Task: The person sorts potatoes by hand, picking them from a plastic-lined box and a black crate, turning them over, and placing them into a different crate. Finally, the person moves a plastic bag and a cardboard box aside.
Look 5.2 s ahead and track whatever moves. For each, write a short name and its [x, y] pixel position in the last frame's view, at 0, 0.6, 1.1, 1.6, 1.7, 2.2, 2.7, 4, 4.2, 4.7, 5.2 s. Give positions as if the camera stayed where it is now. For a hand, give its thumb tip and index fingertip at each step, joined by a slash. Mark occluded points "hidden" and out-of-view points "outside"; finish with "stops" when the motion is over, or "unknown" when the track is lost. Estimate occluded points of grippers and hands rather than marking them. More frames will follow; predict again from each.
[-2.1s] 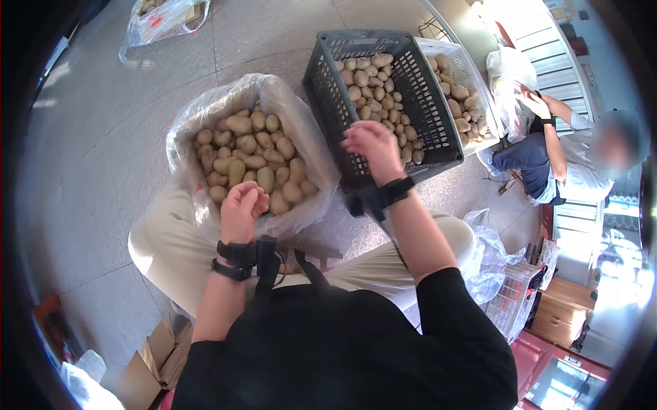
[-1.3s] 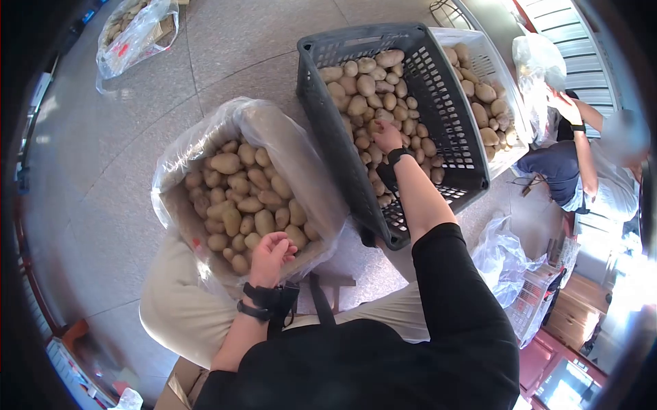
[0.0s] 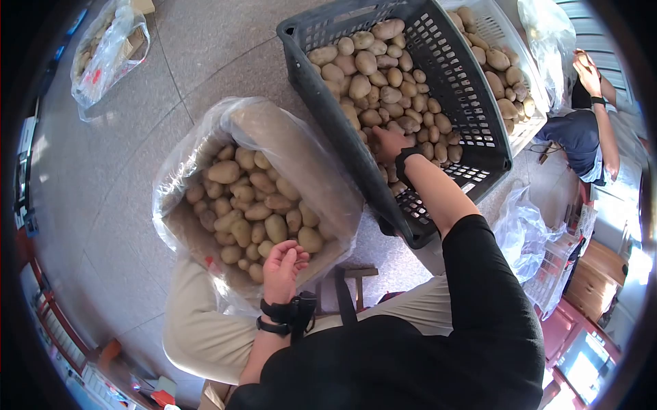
small tan potato: hidden [413, 138] [307, 270] [299, 253] [301, 249] [299, 252] hidden hidden hidden hidden hidden
reddish-brown potato: hidden [403, 156] [298, 281] [275, 276] [274, 274] [268, 261] hidden hidden hidden hidden hidden
round tan potato: hidden hidden hidden hidden hidden hidden hidden hidden hidden [432, 137] [393, 147]
right hand: [379, 150]/[373, 133] [407, 151]/[414, 134] [310, 286]/[301, 269] [281, 241]/[287, 231] [289, 239]/[290, 235] [298, 249]/[294, 236] [336, 259]/[332, 249] [430, 137]/[441, 116] [424, 135]/[432, 118] [426, 138]/[431, 125] [386, 160]/[389, 135]

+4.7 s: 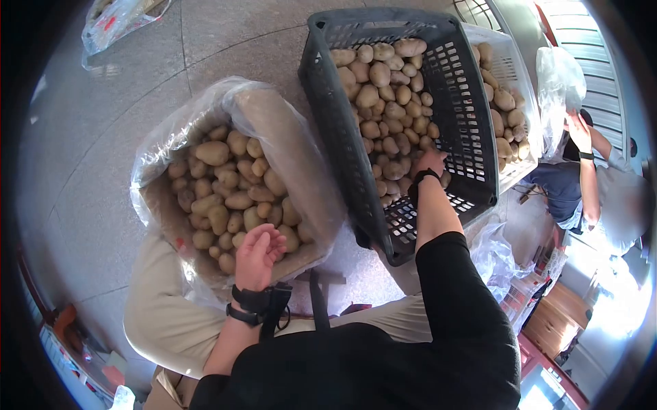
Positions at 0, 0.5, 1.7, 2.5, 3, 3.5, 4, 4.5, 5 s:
round tan potato: [426, 160] [403, 166] hidden hidden hidden hidden hidden hidden hidden
left hand: [265, 235]/[270, 226] [273, 252]/[278, 237] [222, 236]/[234, 233] [193, 248]/[194, 240] [198, 270]/[197, 259] [256, 281]/[257, 269] [280, 257]/[282, 248] [275, 241]/[277, 234] [271, 238]/[274, 231]
right hand: [420, 159]/[427, 148] [395, 178]/[401, 153] [209, 267]/[210, 252] [222, 263]/[221, 250] [325, 242]/[320, 229] [458, 178]/[457, 169] [411, 129]/[418, 120] [395, 118]/[398, 93] [394, 118]/[398, 98]

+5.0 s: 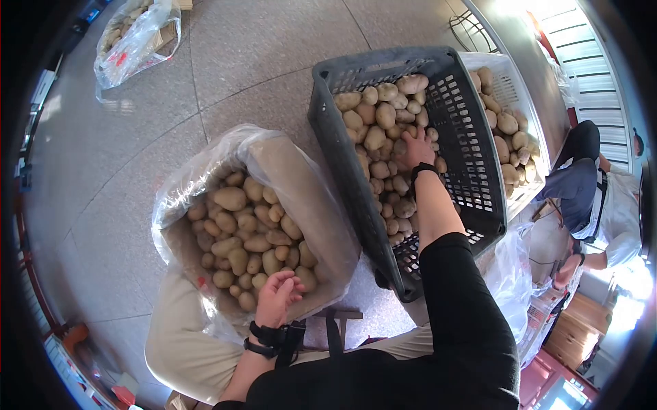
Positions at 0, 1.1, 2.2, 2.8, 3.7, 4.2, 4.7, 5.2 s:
large oval potato: [375, 137] [375, 137] [375, 137] [374, 139] [325, 264] [243, 260] [229, 237] [229, 237]
yellowish potato: [409, 133] [286, 298] hidden hidden hidden hidden hidden hidden
oblong yellowish potato: [385, 116] [385, 116] [385, 116] [385, 114] [369, 247] [251, 197] stops
left hand: [289, 281]/[292, 274] [275, 296]/[288, 289] [256, 289]/[266, 296] [262, 278]/[276, 283] [270, 292]/[288, 281] [225, 279]/[231, 270] [259, 301]/[264, 292] [268, 280]/[272, 271]
right hand: [401, 158]/[405, 138] [295, 320]/[293, 303] [455, 196]/[454, 189] [381, 152]/[374, 124] [361, 306]/[319, 271] [261, 254]/[272, 240] [425, 181]/[424, 175] [371, 102]/[389, 86]

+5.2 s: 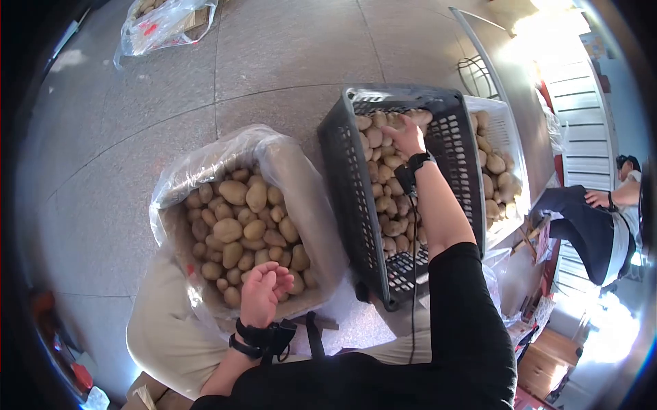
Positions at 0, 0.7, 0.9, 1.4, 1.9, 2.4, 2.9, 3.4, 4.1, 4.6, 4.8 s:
greenish potato: hidden hidden hidden hidden hidden hidden [251, 263] [196, 202] stops
pale tan potato: hidden hidden hidden hidden hidden [419, 165] [236, 250] [241, 217] hidden hidden hidden
left hand: [270, 273]/[275, 266] [269, 278]/[276, 273] [268, 288]/[276, 282] [276, 274]/[282, 268] [281, 270]/[287, 265] [278, 273]/[285, 267] [226, 267]/[239, 264] [204, 268]/[209, 256] [269, 300]/[274, 298] [286, 287]/[290, 284] [288, 283]/[292, 281]
right hand: [383, 128]/[400, 116] [398, 179]/[403, 180] [397, 202]/[407, 191] [372, 191]/[380, 161] [369, 177]/[379, 174] [415, 175]/[411, 171] [240, 262]/[238, 252] [240, 226]/[244, 204] [435, 211]/[435, 204] [394, 212]/[395, 201] [394, 219]/[398, 205]

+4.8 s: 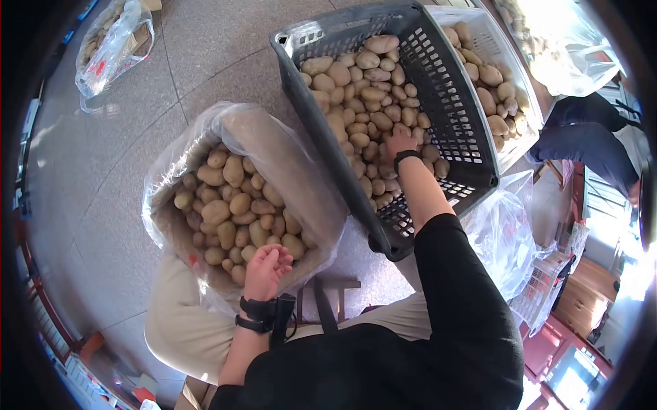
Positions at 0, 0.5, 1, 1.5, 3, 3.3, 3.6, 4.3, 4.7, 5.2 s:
long pinkish potato: [381, 43] [381, 43] [381, 43] [381, 43] [381, 43] [379, 44] [379, 69] [281, 249] [275, 210] [275, 210]
oval brown potato: hidden hidden hidden [316, 220] [175, 210] stops
round yellowish potato: hidden hidden hidden hidden [361, 57] [360, 59] [331, 109] [256, 272] [211, 243] [211, 243]
left hand: [273, 251]/[278, 247] [277, 253]/[282, 248] [264, 258]/[269, 254] [241, 268]/[257, 260] [250, 250]/[252, 235] [246, 237]/[249, 225] [243, 240]/[246, 227] [242, 265]/[247, 261] [218, 263]/[214, 253] [237, 277]/[235, 268]
right hand: [387, 156]/[389, 140] [394, 167]/[392, 149] [382, 189]/[378, 172] [329, 275]/[304, 231] [379, 73]/[377, 50] [364, 67]/[364, 46] [365, 79]/[375, 61] [270, 273]/[269, 246] [285, 263]/[275, 248] [290, 286]/[286, 281]

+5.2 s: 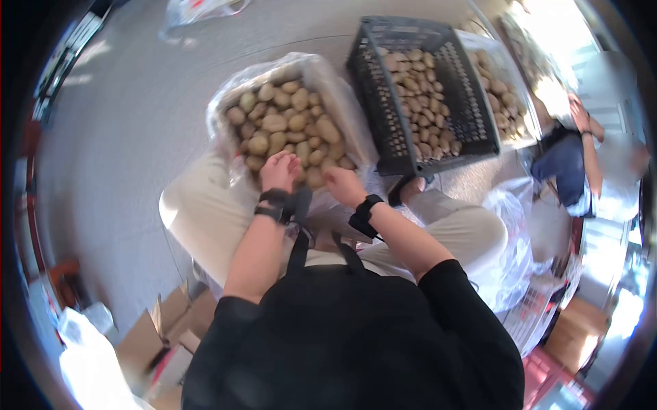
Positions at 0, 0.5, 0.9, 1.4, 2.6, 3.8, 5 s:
long tan potato: [378, 51] [378, 51] [378, 51] [377, 51] [388, 67] [253, 124] [253, 124]
oval pinkish potato: [390, 62] [390, 62] [390, 62] hidden [397, 89] [292, 98] [292, 98]
left hand: [287, 156]/[287, 152] [304, 154]/[309, 152] [313, 142]/[317, 140] [307, 135]/[310, 133] [307, 137]/[312, 135] [254, 142]/[252, 138] [312, 126]/[315, 125]
right hand: [329, 180]/[326, 177] [434, 90]/[431, 87] [400, 63]/[407, 59] [375, 54]/[386, 48] [392, 64]/[384, 69] [329, 110]/[327, 108] [374, 66]/[382, 64]

